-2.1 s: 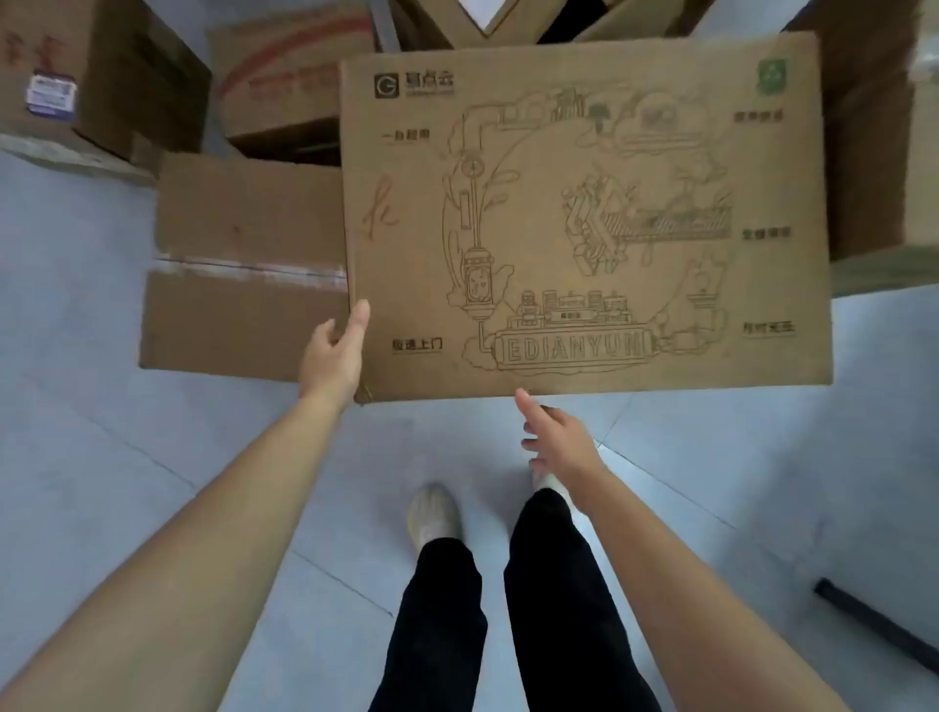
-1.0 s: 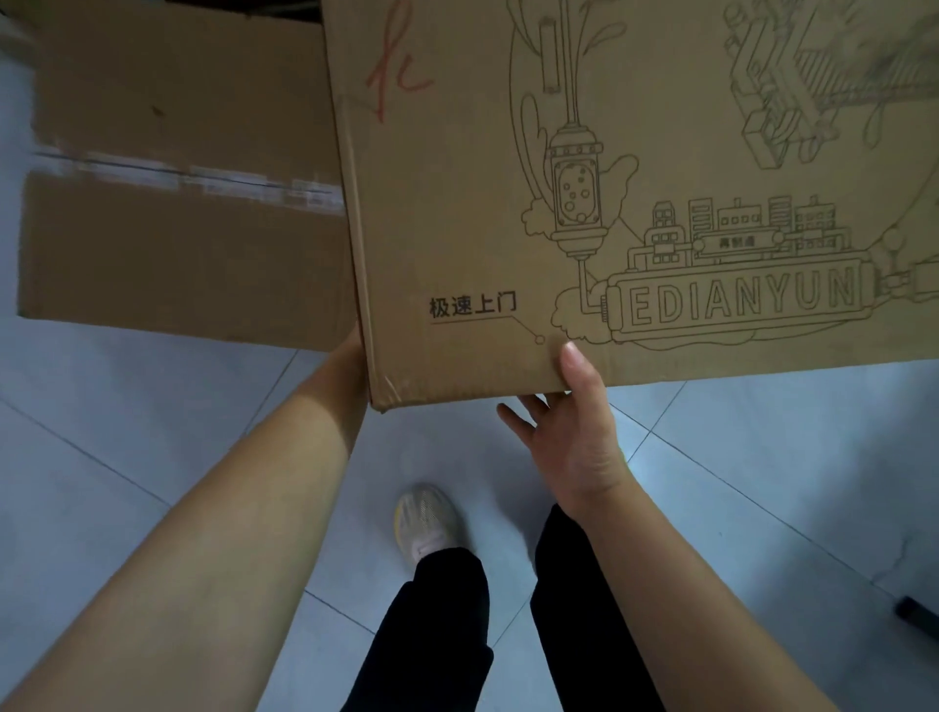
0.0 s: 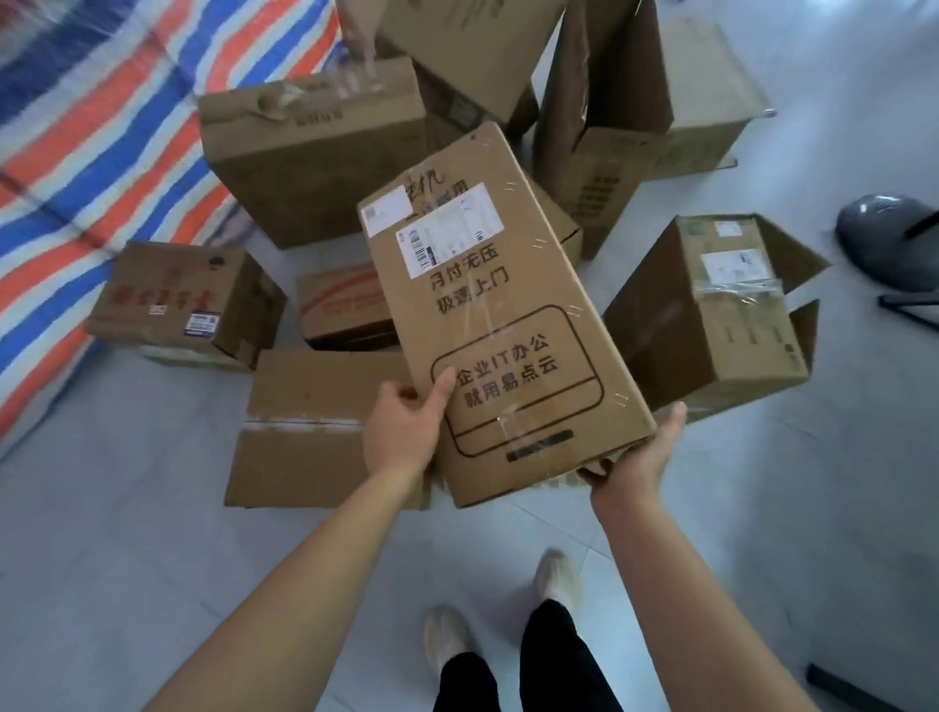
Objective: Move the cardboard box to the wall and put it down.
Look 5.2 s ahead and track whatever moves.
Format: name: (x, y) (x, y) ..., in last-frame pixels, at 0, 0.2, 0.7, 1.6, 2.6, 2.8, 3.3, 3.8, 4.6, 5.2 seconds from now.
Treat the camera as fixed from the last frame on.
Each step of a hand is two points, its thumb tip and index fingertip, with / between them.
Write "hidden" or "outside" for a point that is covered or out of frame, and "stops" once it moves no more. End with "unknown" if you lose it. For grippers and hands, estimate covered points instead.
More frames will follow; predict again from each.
printed cardboard box with white shipping labels: (502, 316) (586, 305) (626, 306) (368, 371) hidden hidden hidden hidden hidden hidden
left hand: (453, 370)/(424, 394) (559, 359)/(490, 358) (594, 166)/(496, 129) (18, 352)/outside unknown
right hand: (672, 400)/(619, 402) (726, 366)/(755, 397) (786, 385)/(790, 401) (546, 319)/(612, 292) unknown

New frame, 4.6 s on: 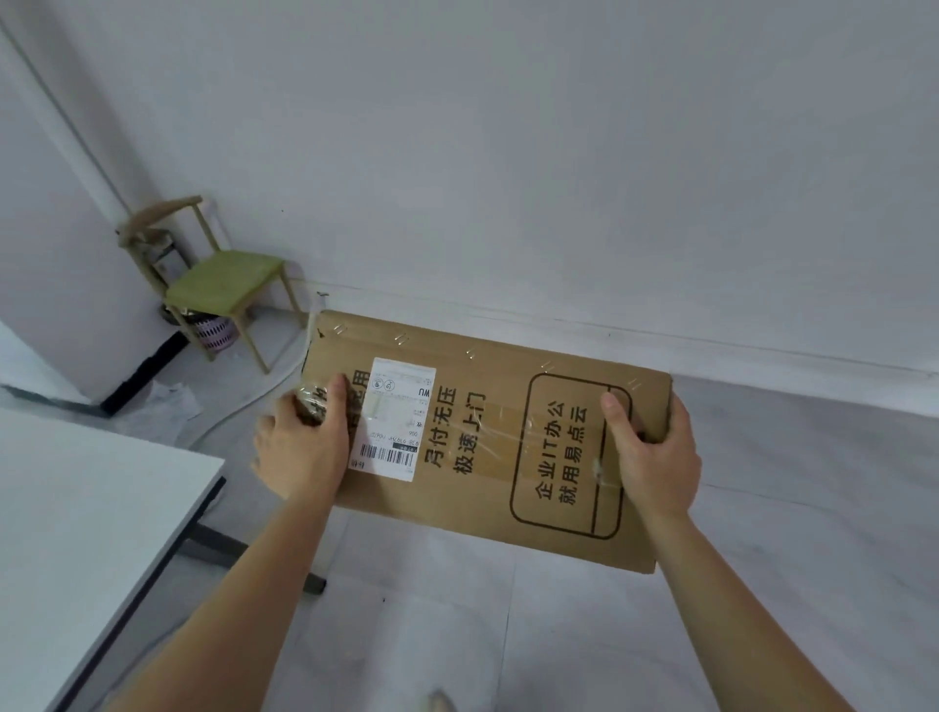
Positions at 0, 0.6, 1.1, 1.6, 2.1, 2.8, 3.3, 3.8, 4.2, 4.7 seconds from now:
printed cardboard box with white shipping labels: (487, 440) (498, 359) (464, 317) (429, 333) (410, 323) (420, 311) (420, 311) hidden hidden hidden
left hand: (337, 379)/(295, 395) (431, 244)/(400, 268) (409, 207)/(384, 242) (388, 226)/(369, 253) (380, 252)/(358, 253) (412, 197)/(409, 207) (494, 62)/(478, 76) (755, 128)/(702, 154) outside unknown
right hand: (611, 394)/(646, 388) (565, 267)/(601, 273) (497, 214)/(533, 218) (447, 242)/(485, 243) (442, 260)/(472, 266) (457, 215)/(463, 219) (541, 91)/(541, 104) (801, 225)/(787, 246) outside unknown

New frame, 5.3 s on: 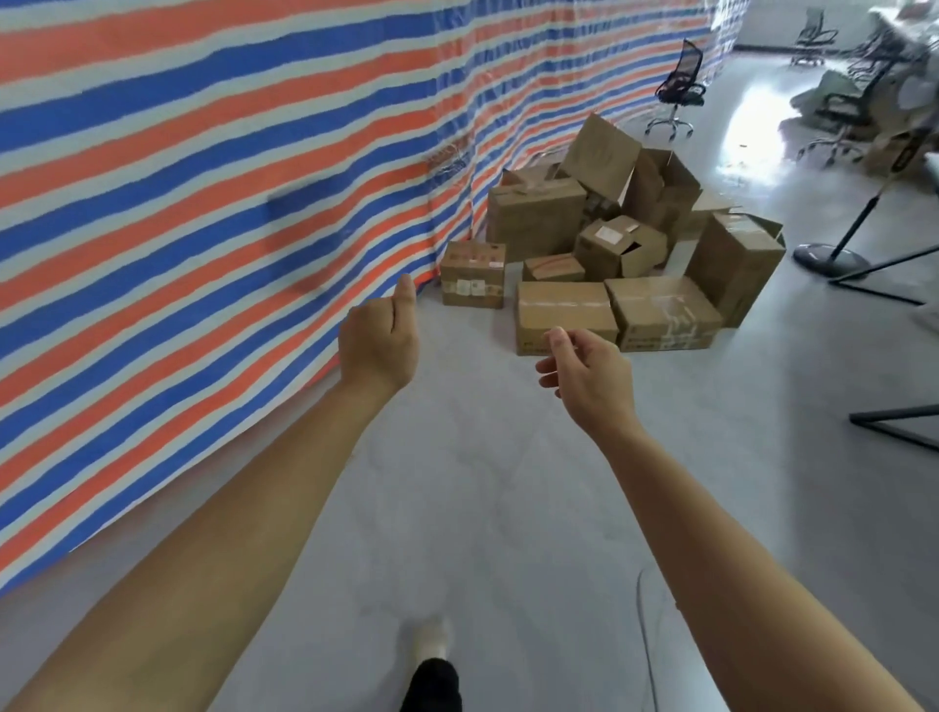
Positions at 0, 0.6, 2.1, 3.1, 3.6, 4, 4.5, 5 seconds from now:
cardboard box with a single tape strip: (565, 313) (565, 313) (565, 313) (560, 292) (545, 258) (529, 219) (474, 178) (409, 214)
left hand: (414, 274)/(395, 255) (517, 138)/(509, 145) (528, 259)/(525, 268) (529, 259)/(525, 263) (508, 221)/(501, 225) (485, 197)/(478, 203) (422, 181)/(411, 198) (339, 264)/(326, 297)
right hand: (556, 330)/(541, 343) (592, 185)/(584, 196) (552, 275)/(550, 281) (545, 294)/(547, 303) (577, 221)/(587, 230) (551, 180)/(560, 185) (468, 150)/(474, 153) (354, 183)/(352, 186)

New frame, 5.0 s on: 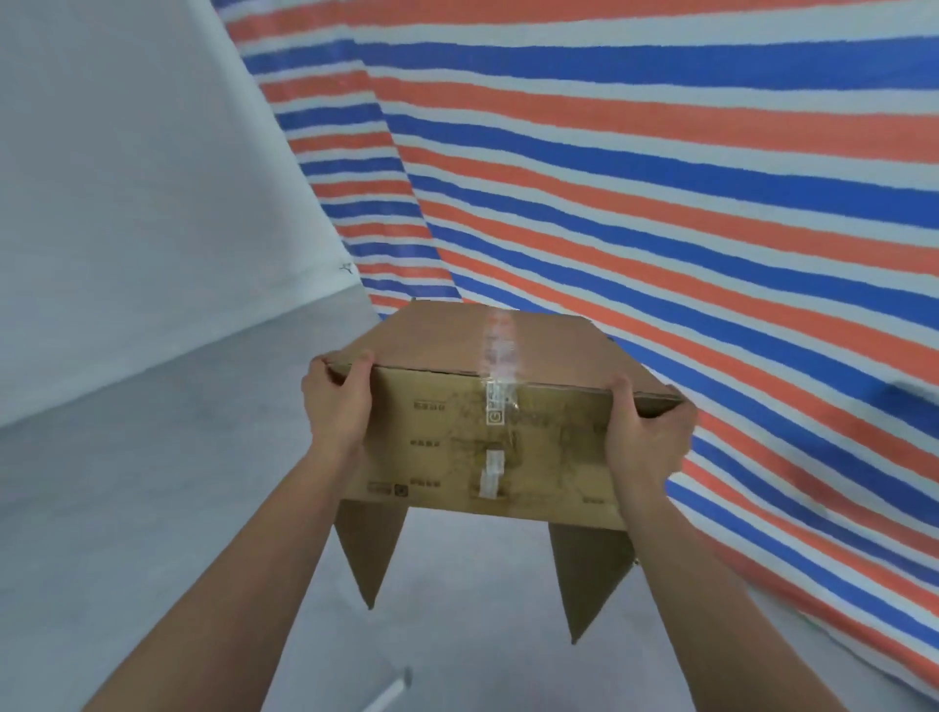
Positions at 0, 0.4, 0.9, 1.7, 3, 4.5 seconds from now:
cardboard box with a single tape strip: (496, 426) (366, 293) (196, 258) outside outside outside
left hand: (365, 348)/(348, 353) (258, 281)/(247, 294) (72, 273)/(64, 288) outside outside outside
right hand: (623, 371)/(664, 384) (438, 264)/(471, 268) (250, 223)/(277, 226) (58, 222)/(85, 226) outside outside/(0, 381)

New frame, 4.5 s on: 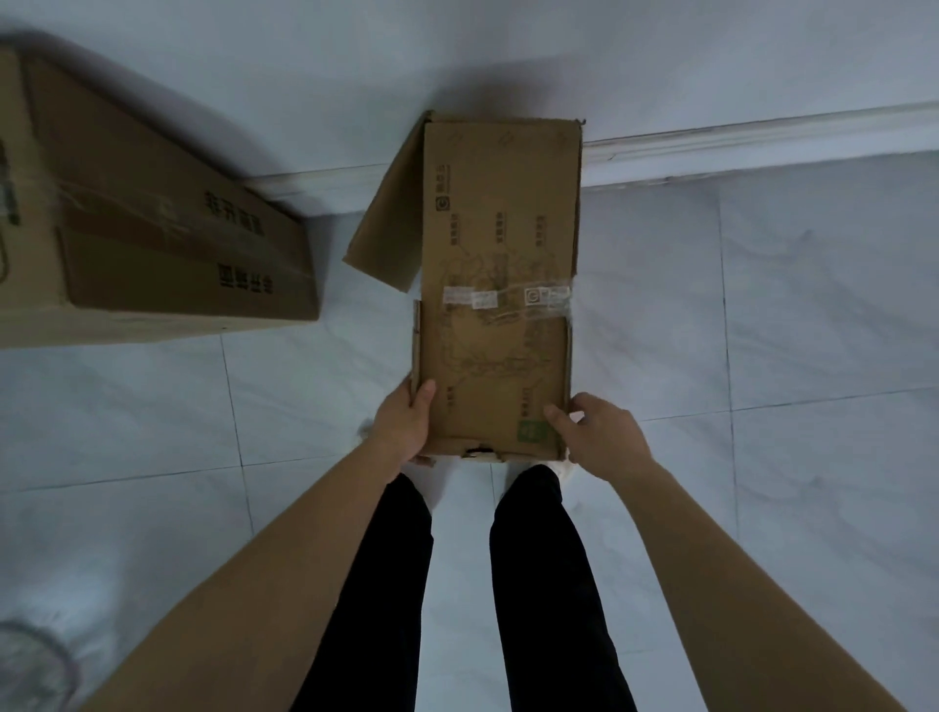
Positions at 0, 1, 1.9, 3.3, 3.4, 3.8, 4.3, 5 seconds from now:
cardboard box with a single tape strip: (496, 291) (392, 219) outside hidden hidden hidden hidden hidden
left hand: (430, 372)/(420, 373) (279, 272)/(236, 269) unknown
right hand: (545, 404)/(565, 419) (511, 252)/(565, 233) unknown

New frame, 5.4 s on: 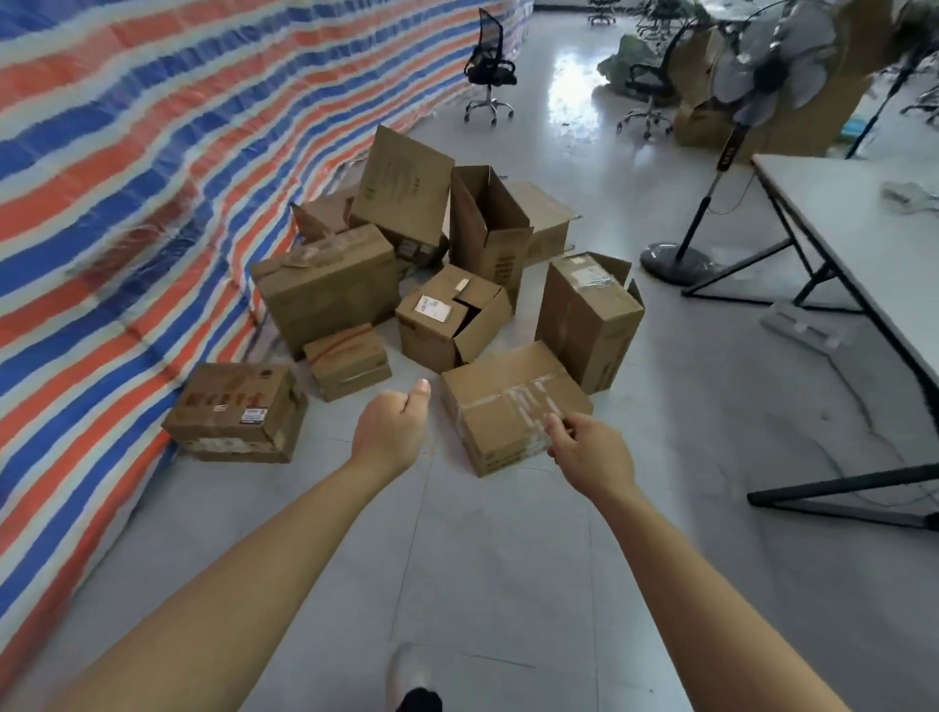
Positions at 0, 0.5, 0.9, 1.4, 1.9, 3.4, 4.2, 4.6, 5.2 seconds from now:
cardboard box with many tape patches: (514, 405) (514, 405) (514, 405) (514, 405) (527, 392) outside hidden hidden hidden
left hand: (420, 379)/(412, 432) (461, 248)/(455, 270) (486, 290)/(485, 303) (475, 373)/(457, 373) (475, 361)/(455, 367) outside unknown
right hand: (550, 414)/(550, 447) (536, 299)/(534, 312) (536, 324)/(535, 334) (484, 422)/(503, 436) (498, 419)/(518, 434) outside/(16, 295) unknown

